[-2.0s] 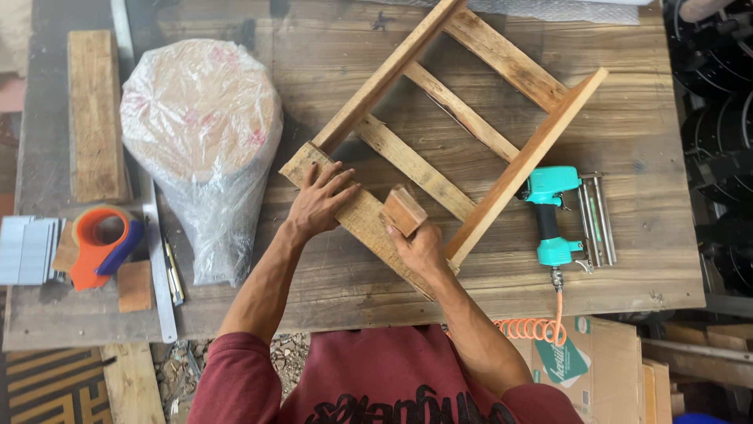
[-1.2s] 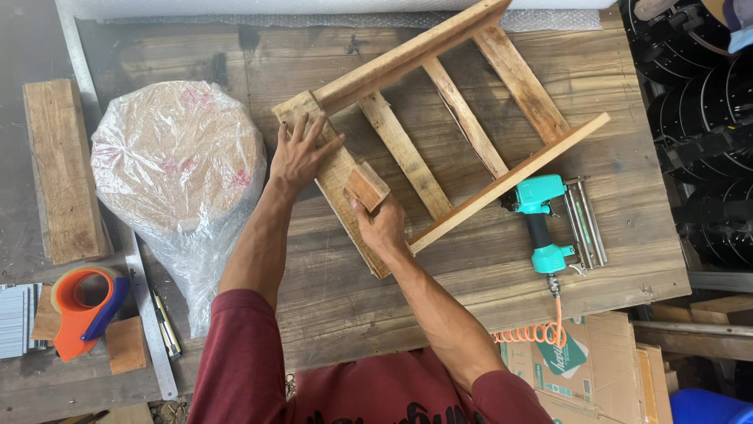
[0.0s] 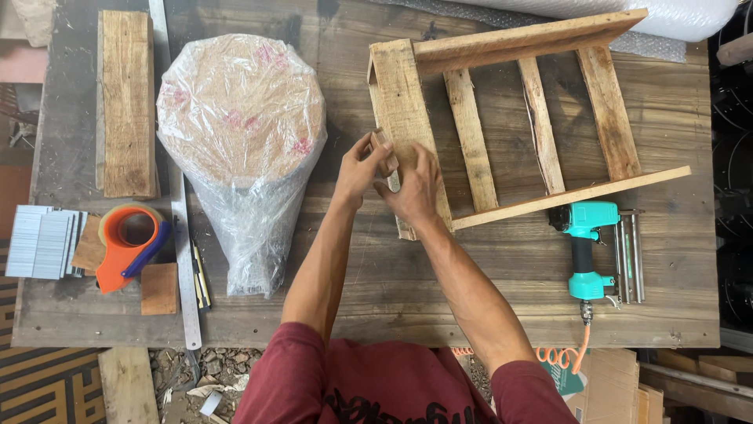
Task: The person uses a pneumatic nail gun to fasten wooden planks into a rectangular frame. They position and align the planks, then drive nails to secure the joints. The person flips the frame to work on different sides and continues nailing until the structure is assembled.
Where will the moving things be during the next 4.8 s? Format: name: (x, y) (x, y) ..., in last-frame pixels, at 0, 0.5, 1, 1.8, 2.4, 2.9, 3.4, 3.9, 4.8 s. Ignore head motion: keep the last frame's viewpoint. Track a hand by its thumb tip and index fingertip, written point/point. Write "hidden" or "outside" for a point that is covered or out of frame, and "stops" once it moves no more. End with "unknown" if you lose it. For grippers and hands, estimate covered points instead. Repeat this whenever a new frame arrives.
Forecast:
small wooden block: (384, 153) (389, 152) (389, 152) (388, 150) (398, 162) stops
left hand: (395, 142)/(375, 132) (399, 141)/(380, 134) (394, 145)/(379, 136) (395, 152)/(386, 134) (404, 158)/(399, 146) (404, 156)/(401, 148) (405, 159)/(387, 154) (403, 159)/(393, 161) (405, 162)/(398, 174)
right hand: (376, 182)/(394, 164) (396, 183)/(417, 150) (391, 170)/(416, 149) (386, 166)/(425, 132) (408, 178)/(436, 141) (407, 172)/(436, 133) (405, 174)/(436, 133) stops

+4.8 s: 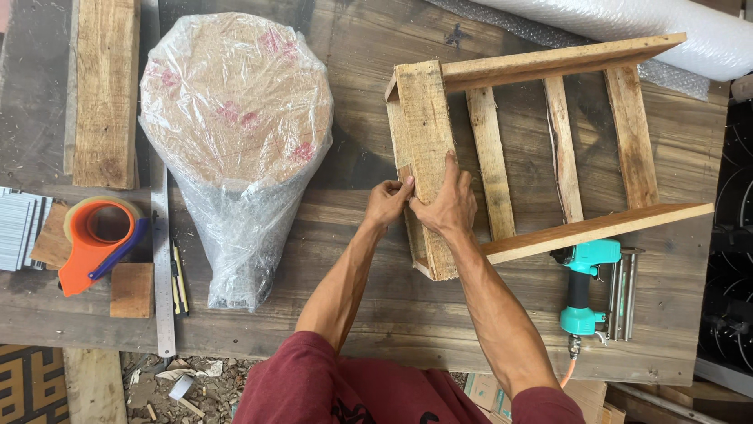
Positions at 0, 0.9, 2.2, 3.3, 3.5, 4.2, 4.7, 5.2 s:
slatted wooden frame: (524, 155) (526, 154) (521, 157) (520, 157) (520, 157) (526, 171) (522, 160) (522, 160)
teal pneumatic nail gun: (588, 285) (588, 285) (588, 285) (588, 285) (588, 285) (612, 290) (593, 277) (638, 308)
left hand: (414, 177)/(404, 187) (416, 191)/(406, 182) (406, 217)/(398, 177) (407, 215)/(400, 167) (412, 218)/(395, 166) (491, 294)/(494, 275) (566, 275)/(550, 271) (618, 307)/(601, 307)
right hand: (416, 199)/(451, 152) (417, 202)/(453, 153) (418, 218)/(446, 170) (416, 213)/(433, 177) (413, 216)/(434, 179) (561, 264)/(597, 258) (563, 284)/(594, 264) (615, 315)/(629, 298)

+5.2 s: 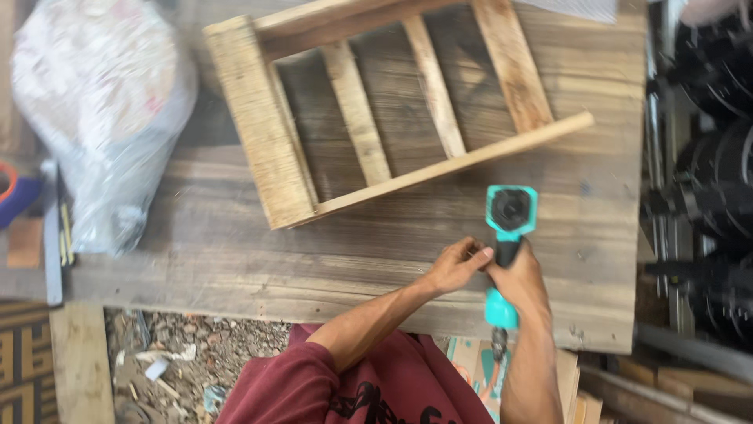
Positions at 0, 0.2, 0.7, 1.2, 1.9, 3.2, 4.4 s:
teal pneumatic nail gun: (507, 247) (492, 268) (344, 210) (257, 104) (275, 85) (256, 92) (295, 122)
left hand: (489, 248)/(484, 254) (449, 233)/(441, 236) (229, 159)/(220, 146) (264, 169)/(236, 104) (270, 172)/(250, 103) (267, 171)/(248, 105) (267, 165)/(252, 121)
right hand: (484, 257)/(510, 241) (474, 292)/(487, 272) (365, 263)/(370, 238) (314, 138)/(321, 123) (328, 116)/(326, 95) (302, 121)/(316, 108) (327, 151)/(335, 117)

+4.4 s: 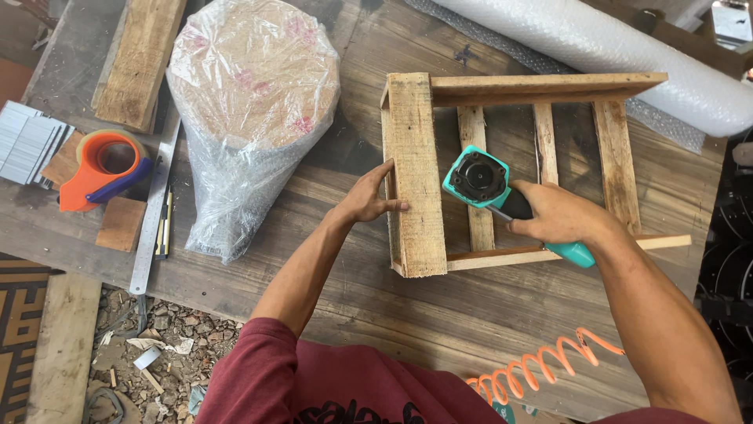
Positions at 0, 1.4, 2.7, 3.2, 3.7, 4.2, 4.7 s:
teal pneumatic nail gun: (504, 200) (471, 141) (457, 120) (497, 152) (467, 178) stops
left hand: (410, 210)/(393, 160) (420, 207)/(378, 175) (424, 214)/(380, 143) (424, 216)/(379, 149) (422, 210)/(376, 164) stops
right hand: (510, 228)/(508, 193) (475, 174)/(490, 166) (476, 154)/(491, 151) (514, 185)/(522, 183) (490, 209)/(491, 193) (492, 213)/(490, 201) (494, 212)/(491, 199)

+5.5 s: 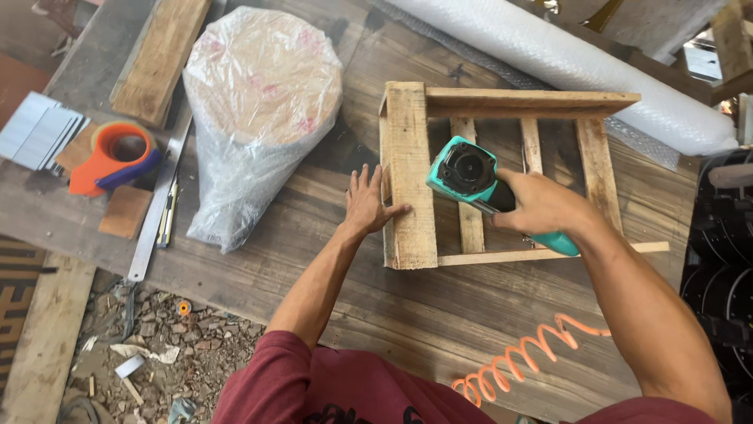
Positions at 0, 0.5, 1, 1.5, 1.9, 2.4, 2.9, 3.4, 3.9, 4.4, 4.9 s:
slatted wooden frame: (497, 177) (499, 180) (504, 186) (494, 180) (514, 190) (525, 189) (512, 190) (500, 189) (503, 175) (545, 154) (547, 155)
small wooden block: (386, 184) hidden hidden hidden hidden hidden hidden hidden hidden (395, 149) (381, 84)
teal pneumatic nail gun: (488, 191) (498, 226) (596, 261) (607, 331) (580, 320) stops
left hand: (412, 211)/(379, 168) (414, 210)/(393, 166) (418, 170)/(399, 158) (406, 159)/(389, 151) (425, 186)/(397, 157) (512, 294)/(517, 255) (425, 223)/(386, 194) (416, 229)/(391, 206) (355, 144)/(370, 150) (394, 94)/(399, 113) (386, 101)/(385, 105)
right hand: (489, 223)/(493, 191) (505, 262)/(508, 219) (579, 279)/(594, 253) (587, 326)/(610, 320) (554, 307)/(581, 309) (542, 279)/(572, 263) (426, 239)/(449, 217) (417, 206)/(427, 221) (388, 231)/(399, 241) (393, 206)/(416, 187) (516, 234)/(538, 200)

